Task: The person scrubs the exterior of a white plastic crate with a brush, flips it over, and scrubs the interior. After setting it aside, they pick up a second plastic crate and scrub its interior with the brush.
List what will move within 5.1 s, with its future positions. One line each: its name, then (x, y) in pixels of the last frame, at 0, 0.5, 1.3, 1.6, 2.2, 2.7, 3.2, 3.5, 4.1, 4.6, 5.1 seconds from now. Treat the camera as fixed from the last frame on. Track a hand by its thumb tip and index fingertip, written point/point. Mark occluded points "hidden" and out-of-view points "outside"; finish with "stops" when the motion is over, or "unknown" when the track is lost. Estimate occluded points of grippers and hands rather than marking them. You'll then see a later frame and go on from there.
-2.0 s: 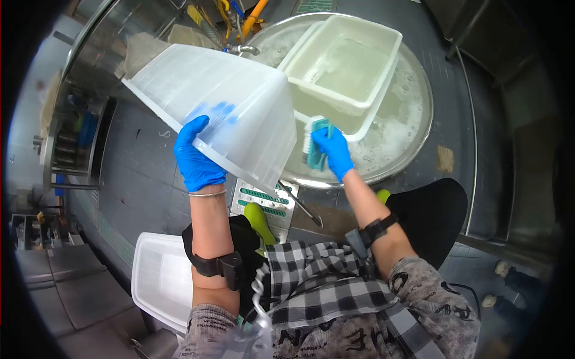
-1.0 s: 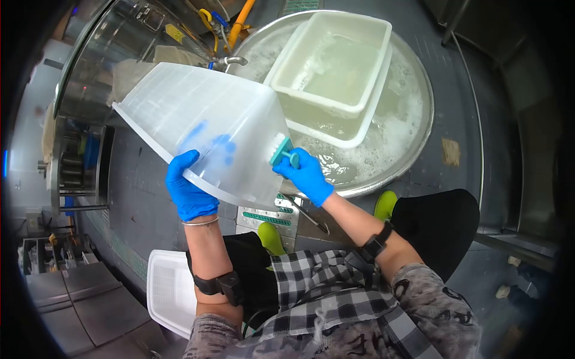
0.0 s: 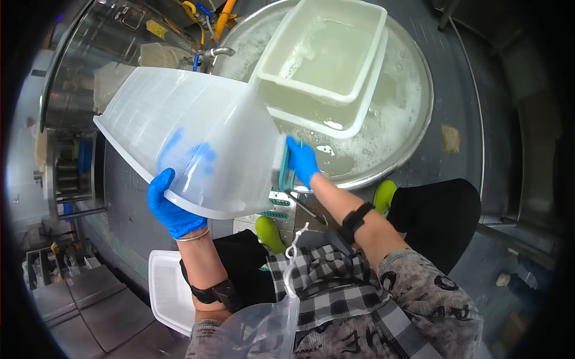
white perforated plastic crate: (196, 135) (195, 134) (168, 138) (166, 142) (147, 158) (146, 159) (148, 159) (148, 169) (163, 166) (152, 165) (154, 154)
teal scrub brush: (286, 165) (294, 173) (253, 141) (249, 123) (221, 79) (170, 114) (197, 86) (258, 108) (166, 130) (188, 89) (188, 59)
left hand: (163, 174)/(178, 143) (167, 173)/(181, 139) (169, 171)/(181, 135) (177, 163)/(185, 139) (181, 170)/(183, 148) (178, 183)/(181, 157) (175, 206)/(179, 175) (173, 227)/(179, 191) (155, 224)/(152, 189) (151, 221)/(148, 186) (151, 220)/(149, 181)
right hand: (289, 139)/(287, 147) (284, 156)/(288, 162) (248, 161)/(258, 141) (239, 144)/(255, 125) (199, 108)/(210, 82) (163, 140)/(171, 112) (183, 110)/(193, 87) (241, 125)/(253, 105) (164, 156)/(166, 119) (174, 111)/(186, 85) (172, 79)/(185, 58)

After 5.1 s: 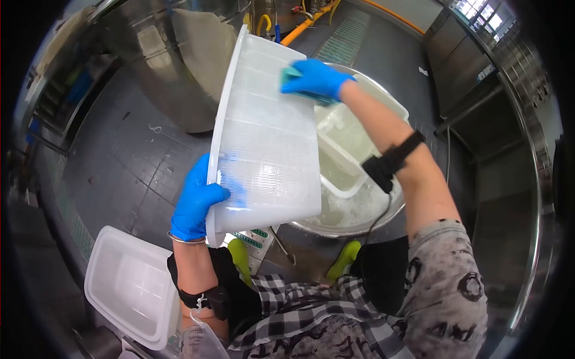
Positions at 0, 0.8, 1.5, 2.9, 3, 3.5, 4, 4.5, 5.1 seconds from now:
white perforated plastic crate: (266, 139) (272, 128) (267, 119) (270, 118) (270, 119) (262, 129) (260, 125) (267, 126) (266, 125)
teal scrub brush: (301, 83) (282, 51) (334, 61) (337, 59) (309, 57) (292, 76) (292, 75) (286, 65) (284, 56)
right hand: (285, 89)/(292, 79) (267, 59)/(275, 50) (328, 70)/(331, 60) (330, 44)/(333, 53) (317, 30)/(313, 37) (299, 61)/(296, 56) (287, 75)/(298, 70) (281, 72)/(294, 65) (280, 62)/(292, 54)

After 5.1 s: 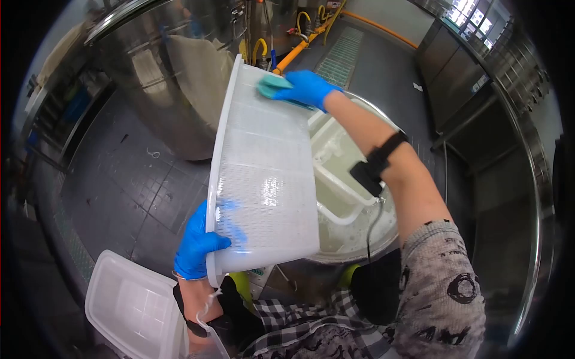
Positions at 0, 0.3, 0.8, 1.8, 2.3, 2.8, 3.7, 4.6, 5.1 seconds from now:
white perforated plastic crate: (263, 171) (268, 167) (267, 163) (262, 168) (263, 176) (260, 194) (269, 195) (269, 201) (289, 203)
teal scrub brush: (279, 90) (292, 85) (299, 78) (311, 78) (295, 101) (298, 157) (336, 187) (343, 211) (366, 230)
left hand: (226, 243)/(227, 199) (229, 241)/(228, 199) (227, 244)/(229, 200) (223, 245)/(224, 201) (226, 238)/(231, 198) (227, 233)/(236, 197) (234, 226)/(243, 191) (233, 227)/(242, 193) (254, 220)/(264, 191)
right hand: (276, 97)/(288, 86) (291, 94)/(302, 83) (296, 87)/(306, 78) (308, 86)/(321, 80) (292, 109)/(309, 99) (294, 170)/(310, 156) (329, 200)/(344, 184) (338, 227)/(354, 211) (363, 239)/(373, 229)

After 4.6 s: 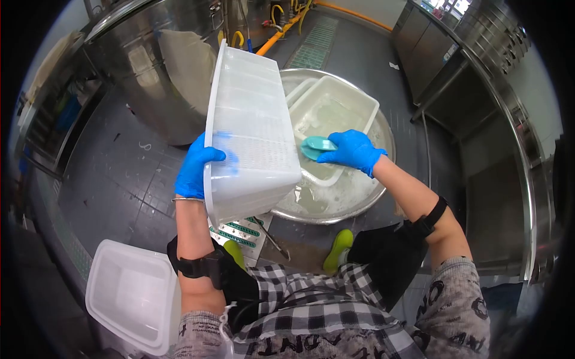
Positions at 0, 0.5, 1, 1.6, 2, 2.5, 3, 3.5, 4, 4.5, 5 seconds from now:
white perforated plastic crate: (252, 133) (269, 133) (293, 132) (292, 139) (287, 140) (305, 150) (298, 154) (315, 156) (319, 155) (316, 149) (327, 147)
teal scrub brush: (322, 149) (349, 173) (405, 161) (404, 158) (395, 160) (396, 160) (396, 159) (400, 154) (402, 152) (416, 154) (417, 155)
left hand: (221, 155)/(228, 131) (238, 146)/(247, 126) (342, 130)/(333, 127) (255, 138)/(231, 125) (252, 185)/(249, 180) (304, 205)/(305, 204) (218, 172)/(212, 180) (308, 100)/(301, 82) (328, 102)/(325, 92) (306, 88)/(305, 82) (313, 98)/(315, 91)
right hand: (319, 162)/(332, 150) (346, 180)/(356, 174) (412, 153)/(408, 162) (411, 152)/(405, 160) (401, 152)/(396, 161) (402, 152)/(398, 163) (404, 153)/(399, 163) (411, 149)/(402, 157) (413, 149)/(404, 157) (430, 153)/(421, 162) (430, 155)/(421, 162)

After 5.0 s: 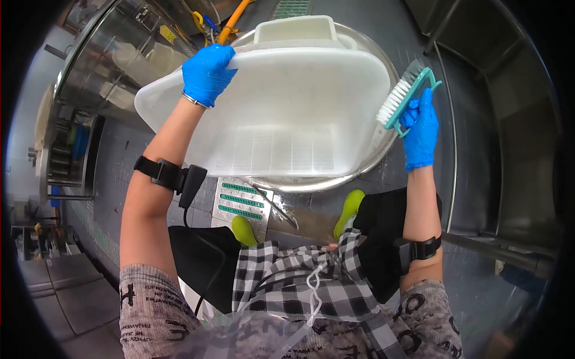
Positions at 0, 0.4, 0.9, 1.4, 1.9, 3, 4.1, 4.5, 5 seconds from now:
white perforated plastic crate: (270, 112) (282, 105) (282, 101) (280, 93) (282, 98) (296, 109) (277, 92) (250, 126) (271, 110)
teal scrub brush: (406, 97) (406, 97) (408, 101) (413, 115) (409, 120) (412, 124) (402, 102) (390, 106) (380, 103)
left hand: (232, 63)/(229, 55) (253, 49)/(251, 43) (263, 50)/(265, 45) (266, 78)/(268, 71) (270, 100)/(272, 93) (293, 123)/(293, 120) (255, 30)/(264, 21) (234, 64)/(242, 47) (270, 50)/(275, 34)
right hand: (427, 94)/(415, 107) (423, 95)/(414, 107) (423, 99)/(415, 111) (431, 112)/(422, 124) (426, 118)/(417, 129) (429, 118)/(419, 129) (419, 95)/(411, 108) (403, 96)/(396, 108) (389, 92)/(384, 106)

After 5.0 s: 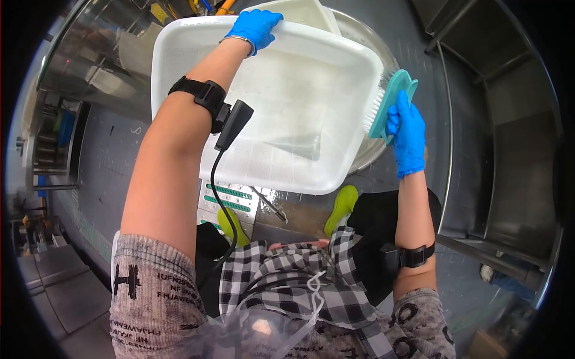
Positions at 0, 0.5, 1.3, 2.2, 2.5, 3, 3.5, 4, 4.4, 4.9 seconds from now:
white perforated plastic crate: (268, 101) (281, 104) (272, 103) (255, 114) (245, 126) (246, 136) (244, 130) (248, 131) (252, 128) (255, 125)
teal scrub brush: (389, 104) (382, 106) (324, 142) (268, 166) (265, 178) (259, 180) (254, 168) (286, 197) (231, 192) (227, 165)
left hand: (271, 36)/(278, 19) (271, 43)/(280, 20) (228, 161)/(234, 163) (248, 195)/(247, 190) (258, 203)/(257, 196) (255, 216)/(252, 209) (256, 212)/(252, 205) (257, 211)/(253, 204) stops
right hand: (401, 94)/(393, 108) (391, 95)/(384, 109) (317, 148)/(330, 143) (266, 180)/(272, 165) (268, 191)/(270, 175) (262, 191)/(268, 176) (253, 178)/(263, 165) (275, 201)/(292, 188) (230, 202)/(239, 184) (226, 174)/(232, 161)

